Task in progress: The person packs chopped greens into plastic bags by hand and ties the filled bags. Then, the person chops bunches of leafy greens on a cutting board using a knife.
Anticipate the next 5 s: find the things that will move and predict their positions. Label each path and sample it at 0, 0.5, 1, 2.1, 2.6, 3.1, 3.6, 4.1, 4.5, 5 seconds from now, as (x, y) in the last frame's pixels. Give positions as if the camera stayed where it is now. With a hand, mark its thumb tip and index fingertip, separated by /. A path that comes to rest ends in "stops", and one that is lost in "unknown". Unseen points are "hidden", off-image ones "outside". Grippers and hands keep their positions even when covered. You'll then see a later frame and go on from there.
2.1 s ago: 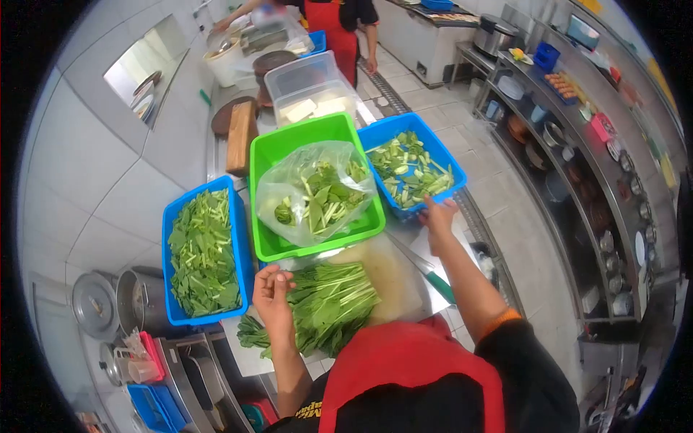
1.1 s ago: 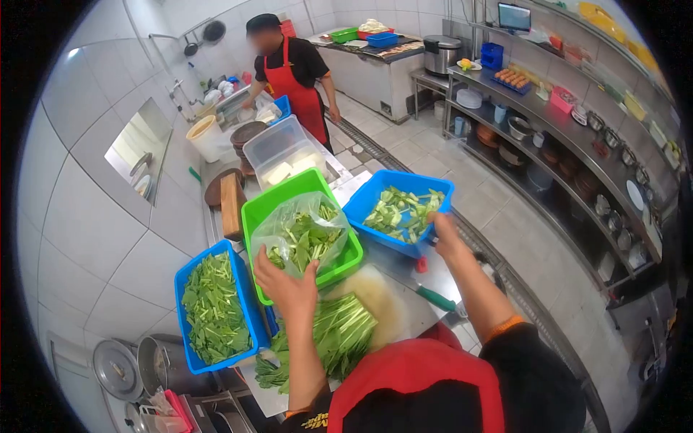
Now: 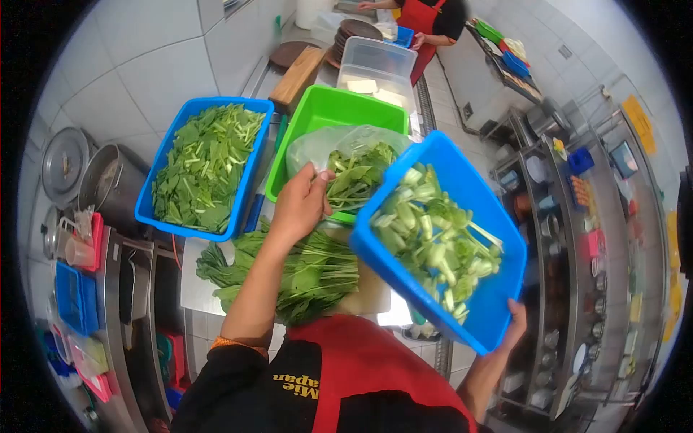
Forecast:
small blue plastic tub: (442, 240) (414, 209) (420, 188) (450, 136) (398, 125) (396, 93) (388, 81) (393, 101) (405, 109) (404, 120)
clear plastic bag of greens: (349, 168) (332, 146) (324, 153) (350, 160) (333, 170) (340, 160) (336, 156) (337, 176) (335, 173) (329, 176)
pile of chopped green stem trimmings: (435, 238) (401, 201) (415, 186) (454, 143) (371, 149) (377, 126) (376, 128) (372, 139) (373, 139) (372, 148)
left hand: (324, 172)/(331, 175) (323, 144)/(340, 138) (340, 175)/(346, 166) (327, 123)/(331, 111) (328, 113)/(336, 110) (340, 70)/(346, 70) (388, 126)/(385, 106) (342, 156)/(329, 150) (338, 166)/(339, 170) (315, 126)/(306, 111)
right hand: (513, 296)/(498, 280) (493, 217)/(471, 217) (494, 170)/(481, 169) (514, 166)/(518, 150) (434, 133)/(457, 105) (421, 92)/(439, 55) (408, 89)/(419, 52) (430, 102)/(442, 66) (446, 116)/(460, 79) (458, 132)/(470, 94)

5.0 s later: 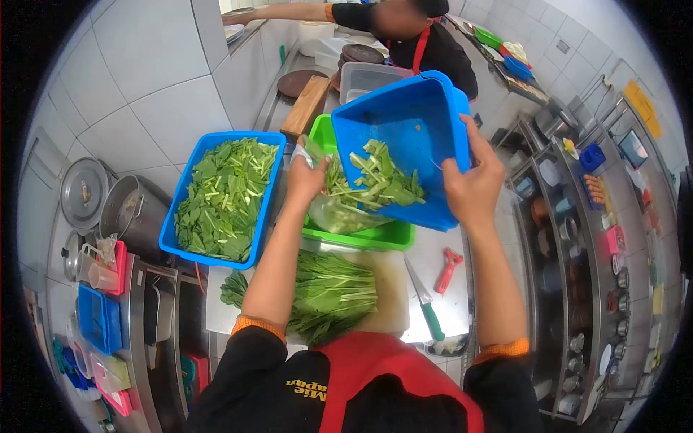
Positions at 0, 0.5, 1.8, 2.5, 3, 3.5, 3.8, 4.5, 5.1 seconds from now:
small blue plastic tub: (403, 149) (397, 148) (378, 141) (362, 139) (354, 149) (362, 155) (363, 162) (355, 170) (383, 158)
pile of chopped green stem trimmings: (376, 179) (377, 171) (357, 177) (346, 177) (343, 183) (341, 189) (347, 207) hidden hidden
left hand: (325, 158)/(315, 143) (340, 197)/(339, 190) (320, 146)/(320, 157) (317, 138)/(325, 141) (369, 180)/(357, 164) (343, 202)/(329, 196) (333, 178)/(326, 178) (370, 188)/(369, 174) (355, 209)/(353, 200)
right hand: (455, 155)/(463, 115) (420, 165)/(428, 123) (425, 165)/(428, 134) (421, 172)/(421, 147) (391, 192)/(378, 169) (414, 189)/(411, 171) (414, 202)/(410, 190) (407, 214)/(403, 208) (450, 196)/(455, 184)

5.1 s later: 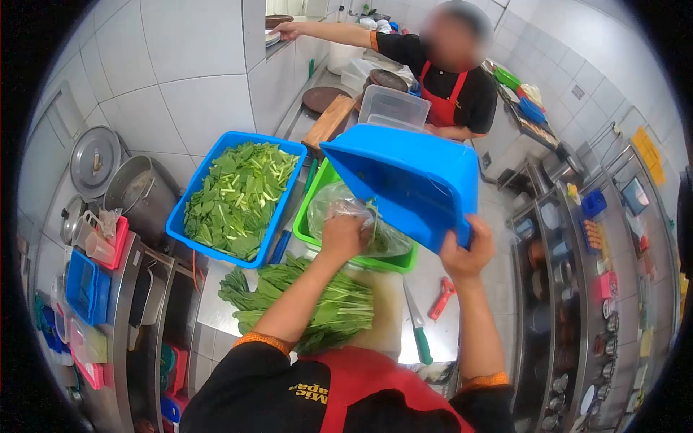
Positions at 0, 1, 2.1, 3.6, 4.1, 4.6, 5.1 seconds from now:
small blue plastic tub: (405, 182) (438, 178) (461, 234) stops
clear plastic bag of greens: (357, 220) (366, 217) (378, 215) (423, 175) (472, 348) (459, 365) (460, 357)
left hand: (366, 227)/(365, 219) (361, 220)/(360, 210) (356, 198)/(361, 206) (376, 47)/(367, 67) (506, 249)/(496, 268) (465, 335)/(456, 337) (465, 325)/(461, 320)
right hand: (458, 225)/(465, 214) (479, 234)/(493, 227) (449, 268)/(453, 268) (524, 161)/(529, 153) (560, 339)/(556, 355) (497, 375)/(494, 379) (495, 371)/(505, 368)

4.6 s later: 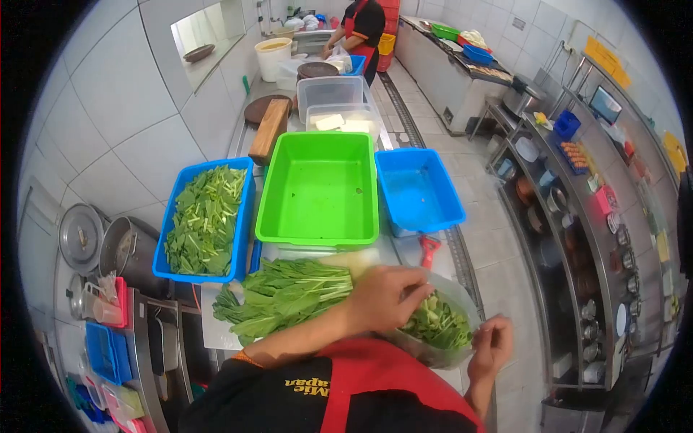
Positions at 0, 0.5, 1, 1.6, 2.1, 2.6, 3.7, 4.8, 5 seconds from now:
clear plastic bag of greens: (435, 322) (433, 313) (420, 309) (409, 298) (410, 296) (411, 306) (429, 305) stops
left hand: (427, 288)/(419, 292) (423, 276)/(417, 273) (423, 295)/(433, 288) (424, 303)/(431, 293) (434, 311)/(439, 306) (422, 290)/(434, 280) (430, 311)/(415, 320) (419, 316)/(419, 315) (427, 312)/(424, 310)
right hand: (487, 323)/(485, 328) (483, 320)/(496, 314) (449, 315)/(450, 307) (427, 310)/(446, 295) (435, 308)/(437, 304) (434, 318)/(438, 313) (445, 305)/(444, 305) (423, 315)/(423, 307) (436, 305)/(435, 307)

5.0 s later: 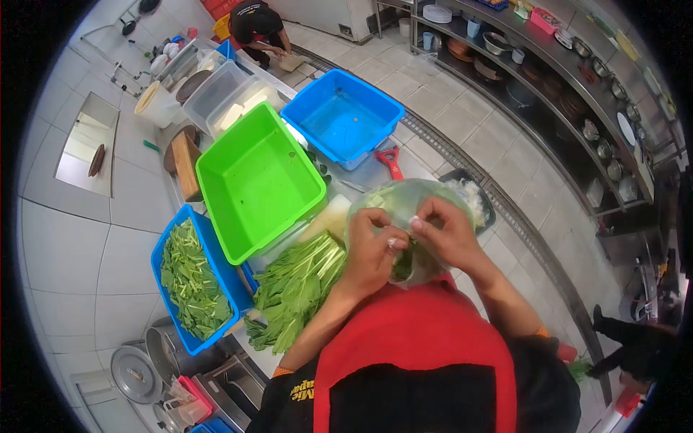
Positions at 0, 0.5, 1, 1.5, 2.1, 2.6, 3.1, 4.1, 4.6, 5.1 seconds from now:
clear plastic bag of greens: (409, 227) (414, 225) (413, 183) (451, 236) (402, 231) (408, 221) (398, 225) (414, 227) (408, 224) (406, 228)
left hand: (406, 238)/(403, 236) (391, 210)/(388, 221) (348, 164)/(342, 187) (388, 122)/(392, 147) (364, 170)/(371, 184) (396, 201)/(408, 184) (402, 213)/(408, 198) (406, 219)/(404, 219) (389, 232)/(391, 231) (361, 231)/(360, 232)
right hand: (413, 224)/(415, 225) (459, 177)/(452, 191) (495, 187)/(496, 196) (448, 190)/(448, 185) (425, 256)/(432, 253) (407, 234)/(412, 227) (400, 216)/(410, 215) (408, 227)/(414, 211) (397, 228)/(398, 220) (423, 206)/(423, 199)

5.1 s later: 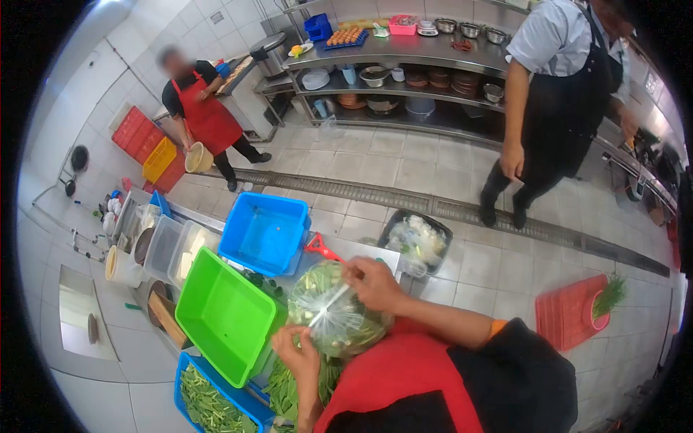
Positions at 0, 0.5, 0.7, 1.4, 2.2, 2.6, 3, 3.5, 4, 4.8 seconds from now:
clear plastic bag of greens: (339, 309) (330, 311) (319, 319) (321, 317) (343, 196) (363, 170) (339, 211) hidden hidden hidden
left hand: (307, 327)/(305, 329) (302, 321)/(298, 321) (310, 318)/(298, 313) (315, 317)/(297, 308) (374, 216)/(370, 190) (222, 290)/(221, 291) (232, 379)/(229, 380) (277, 426)/(276, 426) (279, 376)/(261, 369) (284, 356)/(273, 352)
right hand: (343, 285)/(340, 280) (344, 298)/(343, 294) (320, 308)/(324, 305) (320, 325)/(317, 312) (373, 198)/(372, 198) (361, 152)/(363, 163) (339, 197)/(343, 204) (330, 226)/(331, 227) (338, 278)/(331, 278) (313, 314)/(308, 314)

